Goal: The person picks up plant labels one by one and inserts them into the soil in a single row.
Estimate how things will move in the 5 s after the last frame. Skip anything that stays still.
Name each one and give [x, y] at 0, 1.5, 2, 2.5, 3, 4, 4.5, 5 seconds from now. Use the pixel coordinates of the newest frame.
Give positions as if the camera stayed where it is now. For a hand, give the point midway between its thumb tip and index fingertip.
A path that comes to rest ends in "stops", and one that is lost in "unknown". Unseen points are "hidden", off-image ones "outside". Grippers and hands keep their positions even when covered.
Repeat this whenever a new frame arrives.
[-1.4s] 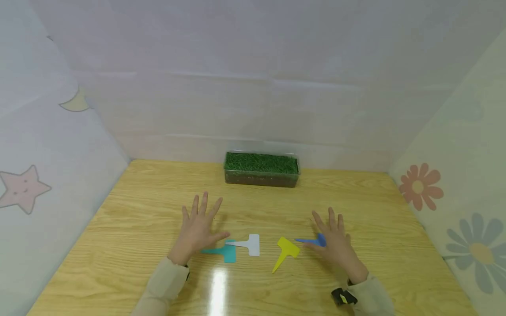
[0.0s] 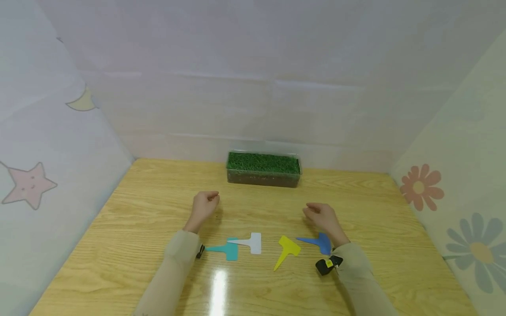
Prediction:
left hand: [224, 195] [225, 171] [232, 156] [232, 157] [235, 161] [233, 164] stops
right hand: [312, 207] [310, 173] [307, 165] [307, 164] [304, 169] stops

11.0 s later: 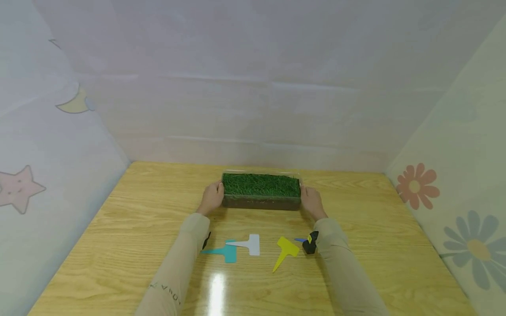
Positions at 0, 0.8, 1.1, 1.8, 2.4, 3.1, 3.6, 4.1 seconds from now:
left hand: [228, 182] [228, 183] [229, 186] [227, 182] [228, 185] [228, 188] [224, 192] [223, 191]

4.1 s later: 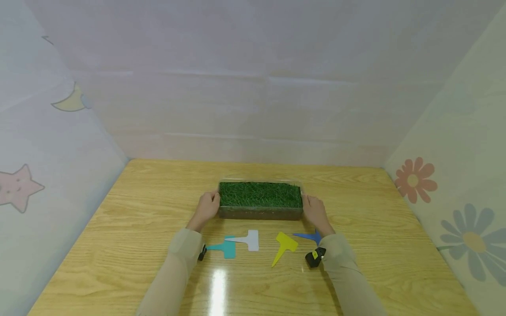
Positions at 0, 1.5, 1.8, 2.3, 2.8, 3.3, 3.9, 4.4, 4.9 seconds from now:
left hand: [221, 199] [224, 195] [222, 190] [220, 194] [219, 206] [227, 219] [235, 232] [239, 238] [241, 238]
right hand: [310, 202] [308, 201] [310, 198] [313, 208] [306, 214] [298, 217] [292, 218] stops

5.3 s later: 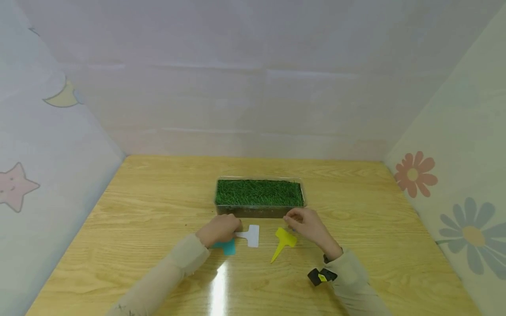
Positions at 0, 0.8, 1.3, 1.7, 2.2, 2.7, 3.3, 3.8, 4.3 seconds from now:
white T-shaped plant label: [249, 235] [250, 233] [256, 217] [259, 210] [260, 204] stops
left hand: [242, 236] [242, 237] [250, 227] [255, 221] [259, 217] [261, 215] [263, 200] stops
right hand: [290, 220] [287, 222] [282, 224] [278, 214] [272, 203] [269, 200] [267, 202] stops

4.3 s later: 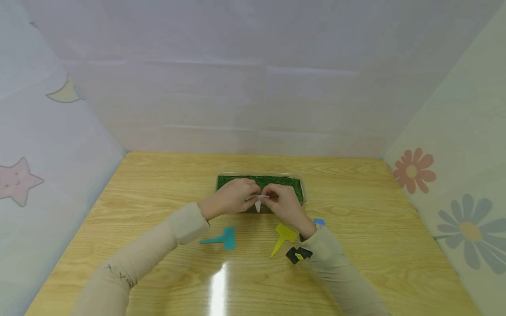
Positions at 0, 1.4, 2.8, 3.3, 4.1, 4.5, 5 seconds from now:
white T-shaped plant label: [258, 199] [253, 199] [239, 182] [231, 177] [229, 179] [229, 181] [229, 183]
left hand: [264, 199] [259, 197] [245, 179] [237, 174] [234, 177] [234, 181] [235, 182]
right hand: [264, 199] [295, 197] [309, 200] stops

